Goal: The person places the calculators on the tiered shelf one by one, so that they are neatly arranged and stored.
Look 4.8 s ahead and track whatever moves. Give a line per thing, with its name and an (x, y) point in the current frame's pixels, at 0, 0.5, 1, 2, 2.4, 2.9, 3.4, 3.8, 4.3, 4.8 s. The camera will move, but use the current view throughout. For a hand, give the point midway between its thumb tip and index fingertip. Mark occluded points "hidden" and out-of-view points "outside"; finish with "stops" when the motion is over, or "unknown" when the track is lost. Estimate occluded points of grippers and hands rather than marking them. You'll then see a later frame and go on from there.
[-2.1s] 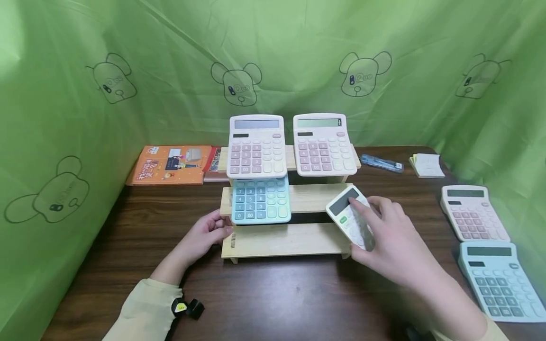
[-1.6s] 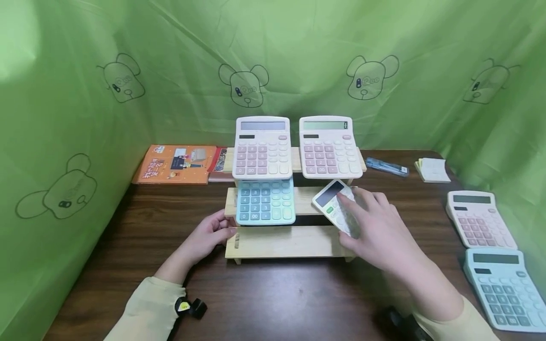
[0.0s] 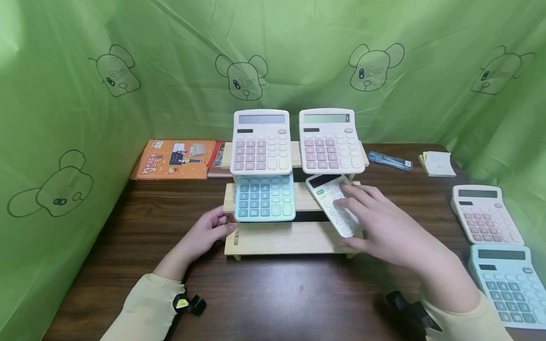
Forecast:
small white calculator: (337, 204) (335, 203) (331, 196) stops
light blue calculator: (511, 285) (511, 285) (511, 285) (511, 285) (511, 285) (511, 285) (510, 289) (506, 288) (485, 284) (394, 268)
right hand: (339, 225) (333, 222) (328, 215) (327, 213) (370, 216) (470, 242) (504, 272) (504, 271) (482, 265) (389, 254)

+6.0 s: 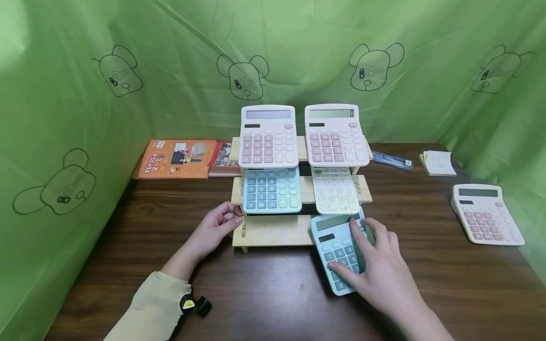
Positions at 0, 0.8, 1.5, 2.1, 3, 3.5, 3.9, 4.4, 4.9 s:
light blue calculator: (346, 250) (333, 241) (330, 238) (330, 237) (311, 239) (290, 237) (272, 240) stops
right hand: (340, 245) (334, 258) (334, 256) (333, 255) (316, 255) (298, 256) (282, 257) (282, 257) (312, 257)

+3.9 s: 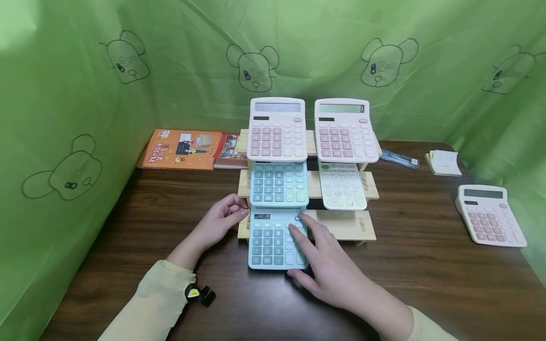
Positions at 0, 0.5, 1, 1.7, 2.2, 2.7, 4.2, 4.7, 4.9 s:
pink calculator: (491, 216) (491, 216) (491, 216) (491, 216) (491, 216) (493, 216) (459, 216) (453, 218) (447, 216)
right hand: (288, 251) (288, 251) (318, 252) (364, 240) (399, 211) (471, 201) (463, 213) (458, 214) (452, 212)

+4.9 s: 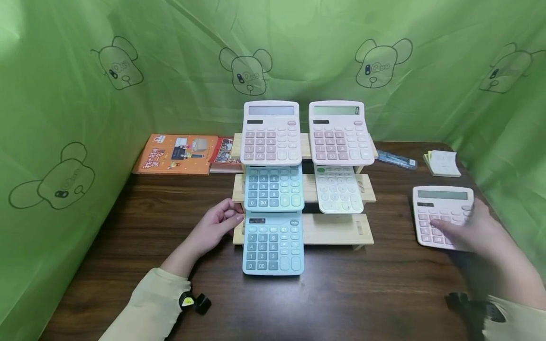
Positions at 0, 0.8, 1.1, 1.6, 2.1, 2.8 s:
pink calculator: (446, 218) (416, 224) (405, 237) (386, 250) (359, 248) (338, 245)
right hand: (451, 214) (439, 215) (424, 228) (403, 237) (380, 241) (357, 251)

